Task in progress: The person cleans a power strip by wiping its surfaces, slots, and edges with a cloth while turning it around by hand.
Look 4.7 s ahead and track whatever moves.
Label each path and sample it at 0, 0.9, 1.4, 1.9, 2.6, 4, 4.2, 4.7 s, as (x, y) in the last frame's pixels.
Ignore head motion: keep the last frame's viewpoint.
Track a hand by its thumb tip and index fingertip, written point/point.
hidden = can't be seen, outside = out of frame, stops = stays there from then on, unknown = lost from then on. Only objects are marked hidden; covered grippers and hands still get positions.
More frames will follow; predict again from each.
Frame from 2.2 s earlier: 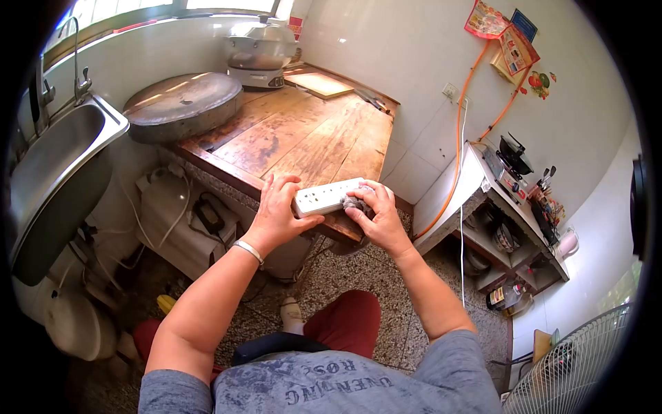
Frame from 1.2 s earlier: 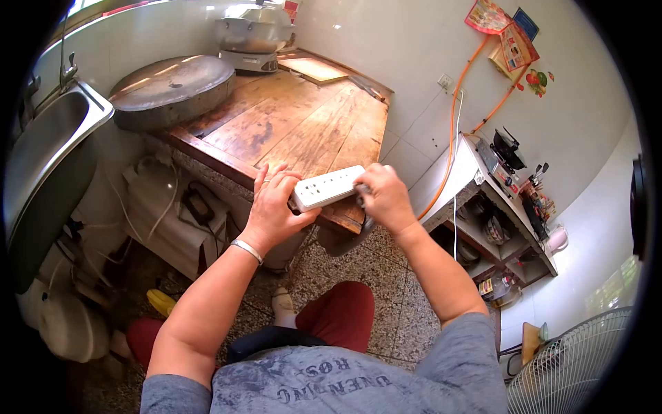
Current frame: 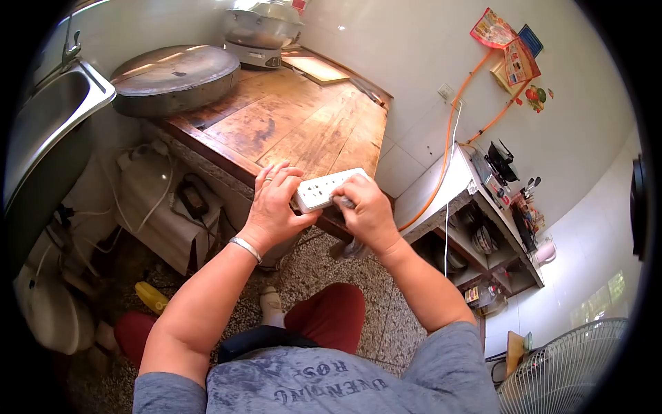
white power strip: (331, 189) (330, 188) (328, 190) (327, 190) (326, 190) (306, 194) (345, 180) (336, 182)
gray cloth: (349, 233) (333, 244) (337, 242) (343, 232) (316, 233) (322, 241) (303, 234) (367, 248)
right hand: (340, 198)/(341, 196) (325, 205)/(323, 200) (344, 200)/(343, 194) (356, 181)/(358, 177) (345, 199)/(333, 187) (317, 185)/(315, 171) (311, 211)/(301, 193) (388, 184)/(382, 184)

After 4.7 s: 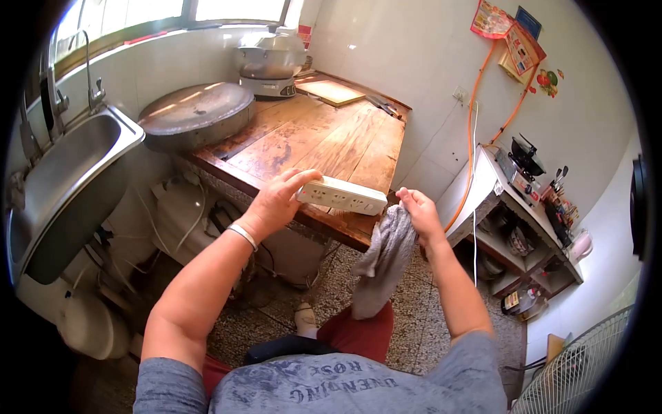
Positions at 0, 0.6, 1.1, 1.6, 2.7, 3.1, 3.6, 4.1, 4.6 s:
white power strip: (342, 196) (364, 179) (395, 169) (339, 172) (381, 158) (370, 170) (385, 146) (376, 159) (362, 164)
gray cloth: (385, 257) (378, 251) (392, 240) (371, 250) (384, 237) (388, 236) (391, 214) (388, 224) (393, 222)
left hand: (298, 195)/(317, 174) (306, 179)/(327, 153) (298, 180)/(293, 155) (297, 179)/(293, 154) (307, 163)/(294, 150) stops
right hand: (398, 193)/(395, 194) (387, 210)/(398, 200) (384, 198)/(402, 194) (363, 181)/(371, 169) (392, 187)/(400, 175) (390, 188)/(392, 176) (399, 173)/(403, 163) (391, 179)/(393, 168) (400, 174)/(394, 172)

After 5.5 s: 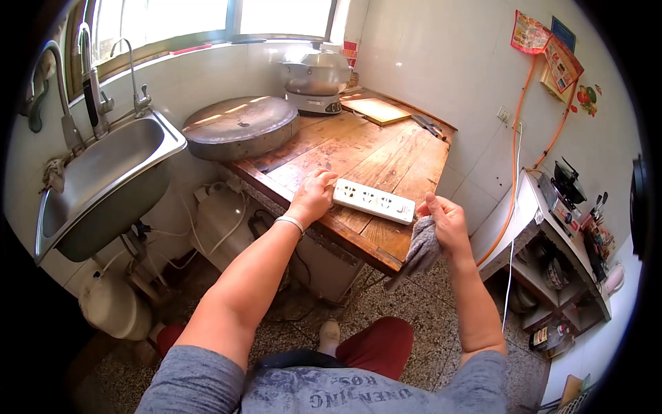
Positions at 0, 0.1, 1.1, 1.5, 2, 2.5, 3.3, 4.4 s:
gray cloth: (419, 248) (417, 256) (260, 335) (256, 337) (246, 345) stops
left hand: (330, 185)/(334, 177) (328, 183)/(331, 173) (253, 341)/(248, 340) (254, 344)/(249, 338) (251, 352)/(243, 345) (246, 358)/(237, 350) (244, 362)/(241, 360) (248, 360)/(244, 358)
right hand: (428, 193)/(420, 213) (427, 195)/(416, 216) (275, 335)/(265, 328) (266, 343)/(262, 333) (251, 352)/(240, 346) (245, 354)/(232, 348) (239, 351)/(237, 350) (240, 346)/(239, 344)

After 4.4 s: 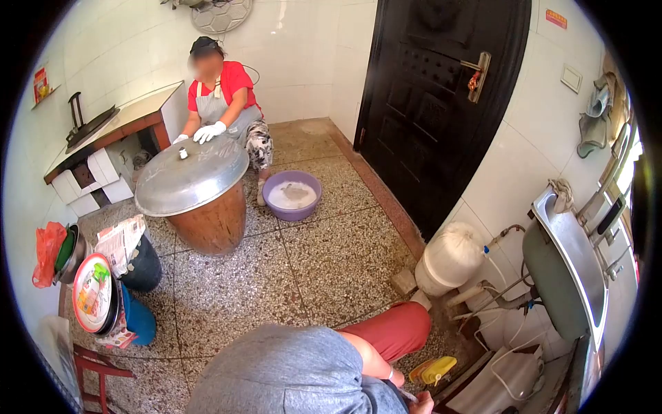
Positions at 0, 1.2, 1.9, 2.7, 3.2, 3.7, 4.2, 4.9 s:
gray cloth: (408, 396) (438, 400) outside outside outside hidden hidden hidden
left hand: (391, 393)/(392, 388) (398, 386)/(406, 382) outside outside unknown
right hand: (415, 396)/(416, 395) outside/(453, 403) outside outside unknown

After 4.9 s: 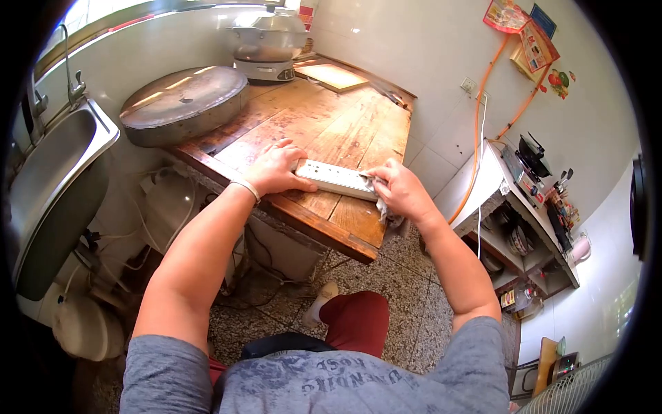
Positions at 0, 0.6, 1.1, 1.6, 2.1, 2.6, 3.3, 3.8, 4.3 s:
gray cloth: (381, 203) (386, 205) (390, 222) (386, 211) (396, 216) (396, 217) (390, 207) (395, 213) (399, 226)
left hand: (311, 189)/(302, 160) (310, 190)/(303, 160) (312, 193)/(305, 161) (309, 193)/(303, 163) (310, 193)/(303, 163) (309, 192)/(302, 163) (303, 188)/(307, 158) (300, 174)/(311, 148) (295, 175)/(308, 148)
right hand: (376, 183)/(370, 175) (380, 183)/(374, 177) (381, 195)/(376, 192) (375, 189)/(369, 181) (389, 191)/(376, 183) (385, 191)/(375, 182) (383, 197)/(380, 179) (389, 199)/(392, 183) (396, 202)/(395, 190)

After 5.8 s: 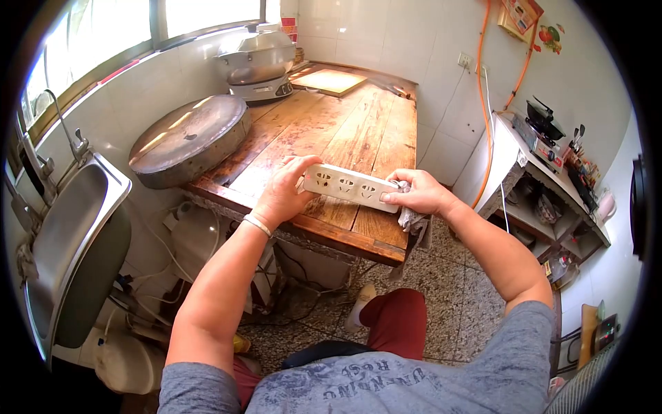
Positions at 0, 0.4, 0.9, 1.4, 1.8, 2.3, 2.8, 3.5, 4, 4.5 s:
white power strip: (352, 187) (353, 187) (352, 187) (353, 187) (353, 187) (356, 186) (379, 184) (385, 183) (356, 192) (356, 190)
gray cloth: (413, 219) (412, 220) (412, 218) (412, 218) (411, 217) (413, 225) (431, 227) (431, 228) (412, 201) (420, 201)
left hand: (315, 191)/(319, 162) (313, 192)/(318, 159) (315, 192)/(318, 159) (316, 193)/(318, 160) (316, 194)/(317, 159) (323, 195)/(314, 160) (323, 187)/(307, 142) (324, 190)/(310, 147) (327, 207)/(322, 164) (329, 210)/(318, 178)

